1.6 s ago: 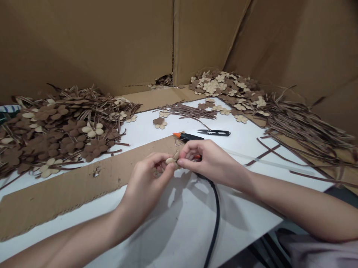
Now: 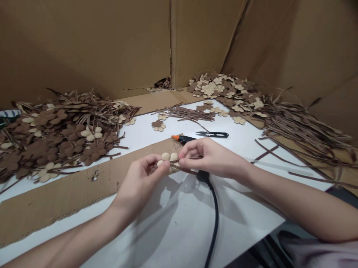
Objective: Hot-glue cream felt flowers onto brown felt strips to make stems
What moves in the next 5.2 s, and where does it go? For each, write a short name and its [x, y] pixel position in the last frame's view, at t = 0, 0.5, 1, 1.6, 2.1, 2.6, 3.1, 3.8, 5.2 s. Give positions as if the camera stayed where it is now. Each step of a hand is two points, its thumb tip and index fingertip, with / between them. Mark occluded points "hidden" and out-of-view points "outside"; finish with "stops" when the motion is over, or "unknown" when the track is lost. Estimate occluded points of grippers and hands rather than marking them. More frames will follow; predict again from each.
cream felt flower with brown strip stems: [168, 161] [159, 157] [161, 158] [161, 161] [164, 165] [171, 162] [175, 155] [163, 159] [129, 139]
left hand: [174, 161]/[172, 167] [165, 154]/[159, 167] [164, 157]/[162, 163] [163, 158]/[160, 169] [166, 163]/[166, 175] [172, 163]/[171, 166] [144, 146]/[143, 163] [164, 156]/[161, 165] [133, 135]/[138, 137]
right hand: [180, 166]/[180, 164] [179, 163]/[177, 155] [180, 161]/[180, 159] [181, 160]/[184, 164] [182, 153]/[184, 160] [173, 167]/[172, 159] [177, 155]/[178, 154] [180, 162]/[175, 152] [205, 127]/[214, 153]

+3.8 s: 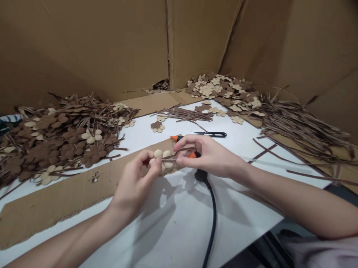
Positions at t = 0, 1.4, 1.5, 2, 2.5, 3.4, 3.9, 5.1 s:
cream felt flower with brown strip stems: [161, 160] [129, 141] [131, 142] [133, 139] [128, 138] [118, 134] [118, 132] [112, 130]
black thread snips: [211, 134] [211, 134] [211, 134] [211, 134] [210, 130] [152, 134] [151, 141] [154, 167]
left hand: [162, 157]/[159, 166] [132, 137]/[137, 139] [134, 136]/[134, 137] [139, 140]/[136, 143] [133, 138]/[132, 137] [125, 132]/[125, 131] [122, 133]/[122, 126] [114, 129]/[115, 123]
right hand: [178, 162]/[173, 153] [201, 128]/[209, 153] [212, 115]/[227, 148] [234, 124]/[236, 130] [218, 132]/[216, 132] [142, 161]/[151, 159] [149, 163]/[157, 165] [153, 172]/[169, 174]

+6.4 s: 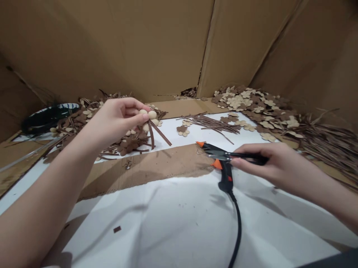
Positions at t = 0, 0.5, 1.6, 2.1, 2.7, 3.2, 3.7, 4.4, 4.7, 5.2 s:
cream felt flower with brown strip stems: [149, 118] [109, 92] hidden hidden hidden hidden hidden hidden hidden hidden
black thread snips: [238, 156] [264, 149] stops
black and orange hot glue gun: [220, 155] [220, 155] [220, 155] [220, 155] [220, 155] [215, 150] [231, 138] [233, 140] [238, 144] [234, 157]
cream felt flower with brown back: [182, 129] [182, 129] [182, 129] [182, 129] [182, 129] [182, 129] [182, 129] [185, 138] [188, 145] [187, 152]
left hand: [152, 115]/[151, 116] [107, 97]/[105, 94] unknown
right hand: [230, 160]/[233, 167] [261, 152]/[258, 148] [260, 201]/[260, 208] [240, 202]/[230, 187] [242, 180]/[231, 181] [241, 175]/[229, 176] [240, 147]/[227, 154] [239, 147]/[233, 154] [242, 150]/[235, 159] [231, 169]/[236, 173]

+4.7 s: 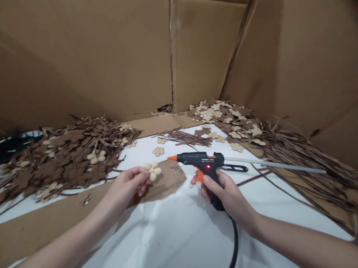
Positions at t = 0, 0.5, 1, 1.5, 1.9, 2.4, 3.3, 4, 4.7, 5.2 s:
black and orange hot glue gun: [205, 163] [202, 177] [204, 180] [203, 182] [203, 181] [204, 181] [203, 184] [198, 169] [193, 176] [192, 177]
cream felt flower with brown back: [153, 170] [152, 178] [153, 180] [153, 182] [151, 182] [150, 182] [149, 182] [147, 180] [145, 183] [145, 184]
left hand: [153, 171]/[149, 181] [154, 180]/[155, 189] [159, 185]/[156, 192] [160, 187]/[159, 197] [160, 186]/[159, 195] [160, 187]/[158, 197] [158, 186]/[159, 193] [145, 181]/[149, 177] stops
right hand: [201, 173]/[199, 182] [194, 195]/[202, 197] [194, 200]/[194, 199] [195, 200]/[196, 203] [195, 199]/[197, 203] [195, 198]/[196, 201] [195, 198]/[197, 201] [190, 182]/[199, 194] [188, 192]/[214, 197] [188, 143]/[188, 140]

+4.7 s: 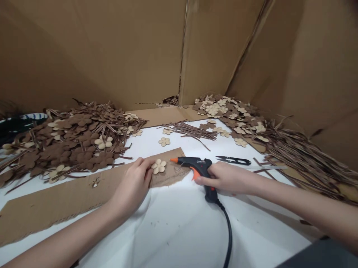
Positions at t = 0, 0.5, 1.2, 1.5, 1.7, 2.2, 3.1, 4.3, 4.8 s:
brown felt strip: hidden hidden [198, 130] [155, 165] [155, 172] [158, 165] [162, 164] [170, 157] [171, 157]
left hand: [151, 167]/[156, 164] [152, 165]/[155, 165] [141, 154]/[147, 149] [155, 154]/[160, 172] [162, 171]/[161, 175] [161, 167]/[161, 170] [164, 169]/[162, 175] [168, 171]/[167, 177] [170, 173]/[168, 180]
right hand: [196, 179]/[221, 185] [194, 135]/[194, 132] [199, 127]/[194, 130] [173, 163]/[162, 167] [164, 168]/[161, 169] [161, 165]/[161, 174] [165, 160]/[165, 166] [171, 156]/[171, 158] [172, 155]/[172, 157]

